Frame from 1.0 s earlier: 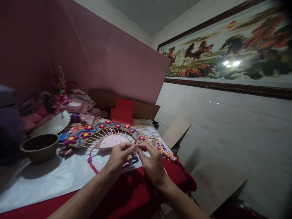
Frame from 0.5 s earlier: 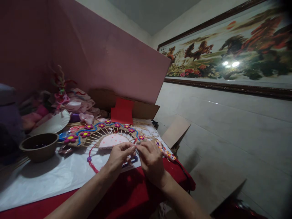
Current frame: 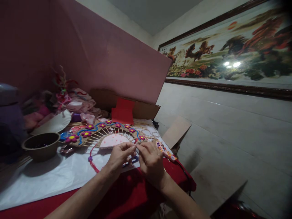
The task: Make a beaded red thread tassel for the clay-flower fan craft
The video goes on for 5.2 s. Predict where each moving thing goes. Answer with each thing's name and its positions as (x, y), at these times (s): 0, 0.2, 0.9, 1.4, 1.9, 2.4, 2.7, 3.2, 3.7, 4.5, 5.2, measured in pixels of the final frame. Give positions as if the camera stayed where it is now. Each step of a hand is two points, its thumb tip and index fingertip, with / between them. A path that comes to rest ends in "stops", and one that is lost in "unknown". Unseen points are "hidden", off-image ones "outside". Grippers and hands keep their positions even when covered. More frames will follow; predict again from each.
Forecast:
thin red thread: (135, 148) (136, 148) (136, 148) (136, 149) (136, 150) (136, 149) (137, 149) (139, 149) (140, 150) (133, 144) (105, 146)
small silver needle threader: (136, 145) (137, 146) (137, 147) (138, 148) (139, 148) (138, 148) (139, 148) (140, 148) (140, 149) (136, 149) (118, 154)
left hand: (138, 147)/(136, 150) (138, 146)/(136, 149) (139, 147)/(138, 152) (139, 148)/(138, 152) (140, 148)/(138, 152) (139, 147)/(139, 152) (140, 147)/(138, 152) (139, 148)/(138, 150) (139, 151)/(143, 153) (133, 140)/(135, 141) (94, 137)/(95, 137)
right hand: (141, 152)/(135, 145) (141, 149)/(137, 145) (141, 149)/(137, 150) (140, 149)/(137, 150) (141, 150)/(138, 151) (140, 148)/(138, 151) (141, 149)/(138, 151) (143, 150)/(141, 149) (143, 151)/(141, 151) (138, 150)/(139, 155) (119, 153)/(120, 158)

